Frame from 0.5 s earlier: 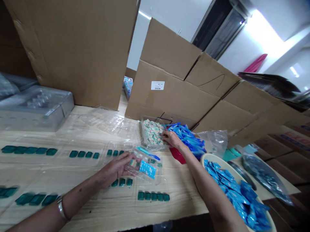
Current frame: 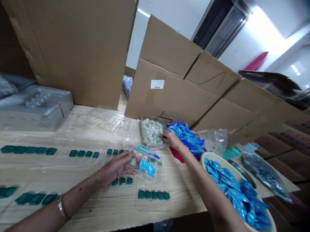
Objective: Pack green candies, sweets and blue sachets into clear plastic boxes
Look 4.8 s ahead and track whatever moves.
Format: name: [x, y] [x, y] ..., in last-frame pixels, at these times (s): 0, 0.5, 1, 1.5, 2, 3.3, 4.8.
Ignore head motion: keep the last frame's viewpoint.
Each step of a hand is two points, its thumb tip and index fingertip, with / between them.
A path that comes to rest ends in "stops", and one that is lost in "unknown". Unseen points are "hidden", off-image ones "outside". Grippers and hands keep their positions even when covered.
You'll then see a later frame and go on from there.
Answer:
clear plastic box: [144, 163] [144, 163] [135, 159] [141, 159] [142, 161] stops
blue stick sachet: [148, 152] [148, 152] [138, 149] [146, 150] [147, 152] stops
right hand: [163, 138]/[161, 141] [163, 139]/[161, 140] [138, 165]/[134, 163] [134, 168]/[128, 164] [134, 165]/[131, 164] [133, 167]/[128, 161] [134, 164]/[131, 165]

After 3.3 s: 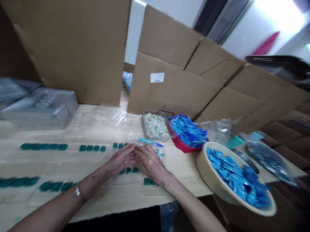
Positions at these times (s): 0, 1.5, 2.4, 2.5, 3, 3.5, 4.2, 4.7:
clear plastic box: [148, 151] [147, 151] [151, 153] [149, 152] [52, 184] outside outside outside
clear tray of green candies: [17, 182] [17, 182] [17, 182] [17, 182] [17, 182] outside hidden outside
blue patterned sachet: hidden hidden [155, 157] [154, 156] [56, 194] hidden outside outside
blue stick sachet: [151, 142] [153, 143] [156, 143] [155, 142] [57, 165] hidden outside hidden
left hand: [136, 147]/[139, 147] [136, 147]/[140, 147] [139, 151]/[142, 147] [140, 150]/[142, 144] outside/[11, 185] unknown

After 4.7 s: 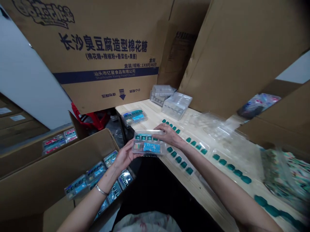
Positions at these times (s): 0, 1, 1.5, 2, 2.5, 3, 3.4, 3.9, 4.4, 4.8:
clear plastic box: [148, 144] [136, 116] [133, 116] [136, 115] [136, 115] [136, 115] [136, 115] [136, 115] hidden hidden
clear tray of green candies: [148, 138] [135, 110] [133, 112] [141, 112] [141, 112] [141, 112] [141, 112] [141, 112] hidden hidden
clear plastic box: hidden hidden hidden [229, 132] [229, 132] [278, 162] [297, 172] outside [284, 187] [272, 170]
blue patterned sachet: [152, 148] [140, 116] [136, 116] [139, 116] [139, 116] [139, 116] [139, 116] [139, 116] hidden hidden
left hand: [135, 143]/[139, 138] [125, 113]/[123, 120] [127, 114]/[123, 122] unknown
right hand: [153, 136]/[154, 131] [144, 107]/[144, 109] [139, 108]/[141, 112] [205, 138]/[202, 139] [295, 206]/[281, 200] outside [309, 207]/[308, 185] outside outside outside

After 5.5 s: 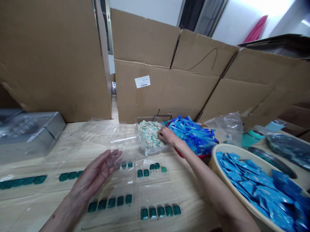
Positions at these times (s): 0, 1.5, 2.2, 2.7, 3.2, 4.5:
right hand: [160, 135]/[161, 138] [164, 144]/[163, 144] [162, 139]/[162, 138] [162, 145]/[160, 143] unknown

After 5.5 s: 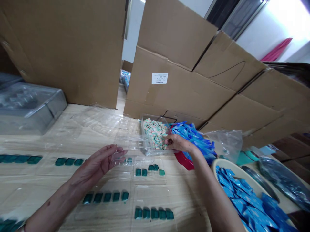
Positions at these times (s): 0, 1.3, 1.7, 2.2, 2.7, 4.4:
clear plastic box: [132, 151] [129, 164] [129, 162] [139, 158] [142, 160] [146, 167]
small white-green sweet packet: hidden [123, 169] [123, 163] [126, 161] [129, 163] [130, 169]
left hand: [116, 148]/[118, 146] [118, 154]/[119, 155] [118, 154]/[119, 155] [121, 155]/[124, 154] [124, 157]/[127, 156] [128, 163]/[132, 163]
right hand: [167, 148]/[167, 145] [124, 162]/[119, 164] [123, 158]/[125, 158] [158, 138]/[154, 133] [189, 140]/[193, 138] [233, 173]/[232, 168]

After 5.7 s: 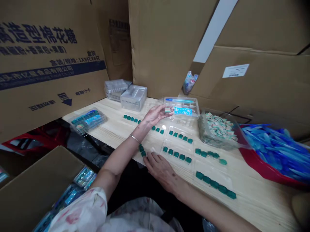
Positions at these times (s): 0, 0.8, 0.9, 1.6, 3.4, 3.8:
clear plastic box: [181, 108] [130, 146] [128, 147] [129, 148] [85, 119] [86, 117]
clear tray of green candies: [143, 152] [132, 135] [131, 137] [130, 141] [82, 114] [83, 113]
blue stick sachet: [180, 101] [117, 138] [117, 139] [120, 142] hidden hidden
blue patterned sachet: [183, 111] [131, 147] [131, 148] [131, 151] [90, 117] [91, 117]
small white-green sweet packet: [169, 110] [116, 150] [117, 150] [118, 153] [76, 124] hidden
left hand: [167, 106]/[168, 108] [112, 146]/[116, 143] [112, 146]/[116, 144] [112, 144]/[119, 144] unknown
right hand: [149, 168]/[143, 159] [145, 133]/[145, 135] [142, 134]/[142, 136] [141, 138]/[145, 141] [96, 109]/[102, 110] [186, 116]/[184, 114]

